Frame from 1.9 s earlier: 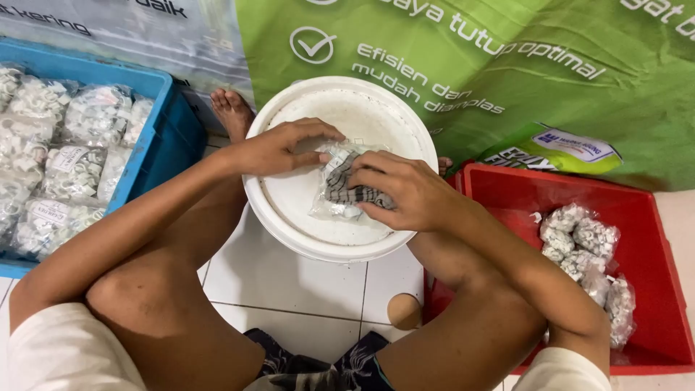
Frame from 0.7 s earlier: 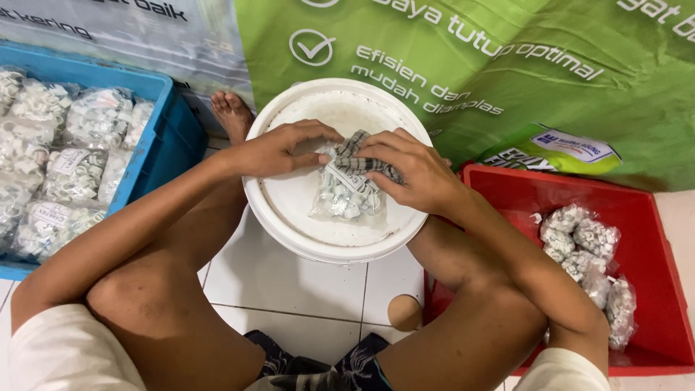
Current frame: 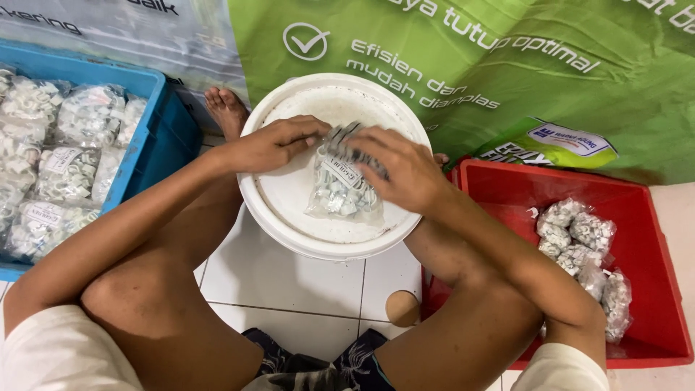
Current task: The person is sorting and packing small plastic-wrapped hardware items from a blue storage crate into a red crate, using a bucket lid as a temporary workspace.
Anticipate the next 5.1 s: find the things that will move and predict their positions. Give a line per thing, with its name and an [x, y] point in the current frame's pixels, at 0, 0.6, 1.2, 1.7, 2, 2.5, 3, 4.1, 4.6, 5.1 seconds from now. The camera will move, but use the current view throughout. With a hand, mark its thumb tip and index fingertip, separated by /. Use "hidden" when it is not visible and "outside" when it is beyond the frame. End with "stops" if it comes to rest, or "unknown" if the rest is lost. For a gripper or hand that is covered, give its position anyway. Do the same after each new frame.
grey striped cloth: [351, 149] [329, 150] [328, 151] [340, 138] [357, 143] [376, 133] [403, 140] stops
labelled bag of white clips: [344, 185] [344, 186] [343, 185] [345, 180] [347, 180] [346, 177] [345, 178] [101, 179] [28, 200] [101, 157]
left hand: [315, 141]/[336, 144] [305, 142]/[331, 142] [305, 129]/[337, 113] [314, 131]/[333, 106] [321, 137]/[339, 131] [319, 142]/[338, 128] [324, 135]/[333, 126] unknown
right hand: [360, 168]/[348, 149] [340, 166]/[328, 155] [337, 169]/[327, 158] [345, 153]/[336, 140] [365, 162]/[357, 145] [381, 154]/[376, 134] [389, 161]/[409, 169] [136, 184]/[157, 172] [30, 193]/[28, 182] [125, 176]/[123, 177]

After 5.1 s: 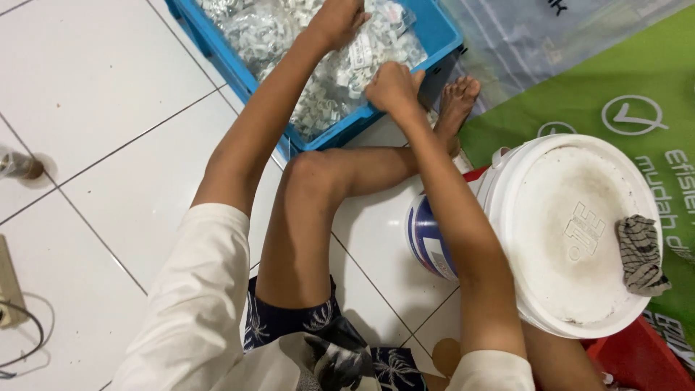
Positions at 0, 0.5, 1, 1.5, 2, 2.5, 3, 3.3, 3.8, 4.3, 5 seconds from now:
labelled bag of white clips: [367, 56] [354, 74] [356, 72] [358, 71] [358, 74] stops
left hand: [371, 15]/[359, 18] [369, 37]/[360, 42] [369, 43]/[361, 45] [370, 47]/[363, 49] [366, 40]/[358, 45] [430, 24]/[425, 19] outside outside [623, 383]/[618, 367] [604, 388]/[601, 374] outside/[610, 386]
right hand: [373, 84]/[383, 88] [368, 91]/[371, 94] [365, 89]/[380, 65] [359, 90]/[376, 60] [365, 71]/[384, 50] [416, 128]/[423, 94] [672, 357]/outside outside outside outside outside

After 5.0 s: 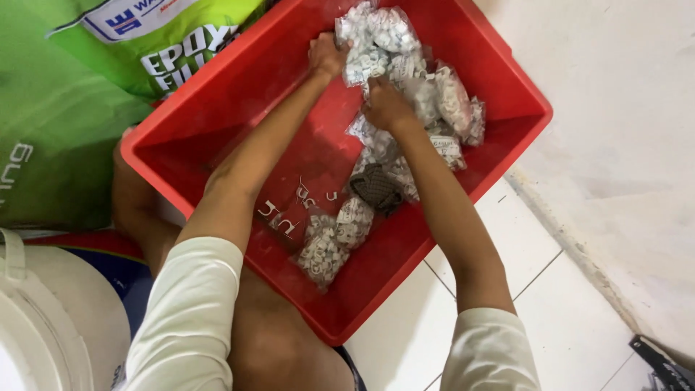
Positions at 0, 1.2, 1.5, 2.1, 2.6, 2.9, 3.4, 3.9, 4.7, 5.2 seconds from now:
clear bag of white clips: [391, 32] [368, 48] [373, 66] [353, 149] outside outside outside outside outside outside
left hand: [351, 41]/[346, 51] [358, 60]/[360, 59] [362, 64]/[360, 56] [334, 165]/[325, 164] outside outside outside outside outside outside
right hand: [363, 107]/[366, 83] [393, 37]/[385, 36] [397, 29]/[396, 40] [316, 112]/[341, 108] outside/[35, 382] outside outside outside outside outside

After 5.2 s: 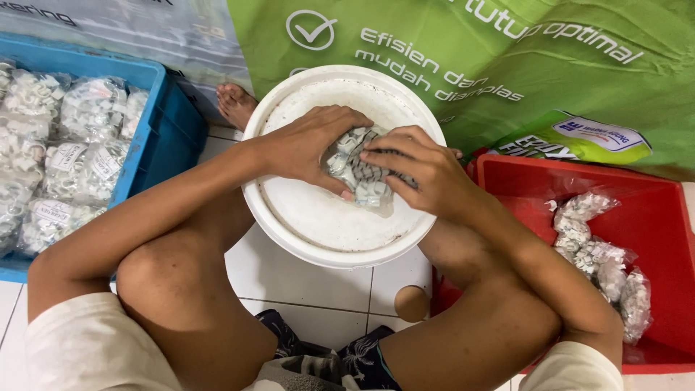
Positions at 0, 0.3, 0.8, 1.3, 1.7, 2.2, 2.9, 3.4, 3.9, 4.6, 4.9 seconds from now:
grey striped cloth: [377, 161] [378, 160] [370, 158] [390, 147] [385, 150] [372, 130] [361, 145] [370, 142] [378, 138] [350, 162] [347, 158]
left hand: [351, 202]/[369, 128] [351, 201]/[369, 127] [354, 208]/[373, 110] [340, 187]/[357, 121] [330, 196]/[353, 122] [330, 193]/[350, 122] [331, 195]/[352, 112] [331, 192]/[354, 121] stops
right hand: [386, 171]/[366, 156] [382, 169]/[365, 151] [375, 175]/[360, 158] [390, 159]/[378, 140] [385, 162]/[374, 142] [376, 142]/[367, 124] [376, 160]/[363, 145] [378, 160]/[370, 144] [383, 153]/[372, 132] [360, 174]/[347, 157] [354, 181]/[342, 166]

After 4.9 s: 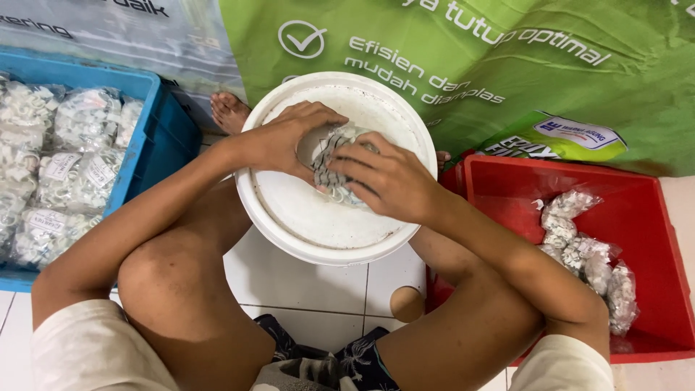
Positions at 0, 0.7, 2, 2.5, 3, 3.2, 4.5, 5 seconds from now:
grey striped cloth: [339, 161] [368, 152] [383, 151] [377, 169] [380, 157] [367, 153] [371, 175] [376, 174]
right hand: [347, 181]/[334, 168] [372, 169]/[366, 152] [387, 167]/[379, 143] [380, 180]/[370, 164] [386, 171]/[377, 154] [376, 163]/[363, 151] [378, 191]/[360, 175] [381, 189]/[365, 168]

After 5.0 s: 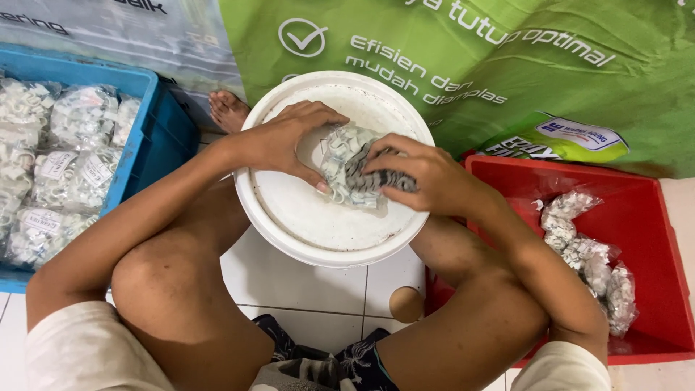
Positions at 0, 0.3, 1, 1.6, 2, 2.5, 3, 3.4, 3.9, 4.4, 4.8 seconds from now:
grey striped cloth: [378, 175] [378, 173] [383, 169] [386, 165] [388, 158] [385, 164] [385, 164] [385, 165] [384, 184] [378, 194] [379, 192]
right hand: [383, 189]/[367, 169] [382, 187]/[368, 170] [387, 184]/[373, 166] [388, 179]/[378, 162] [393, 172]/[380, 153] [388, 179]/[375, 159] [387, 179]/[373, 160] [388, 180]/[375, 160] [386, 196]/[371, 178] [380, 204]/[366, 185] [380, 203]/[365, 186]

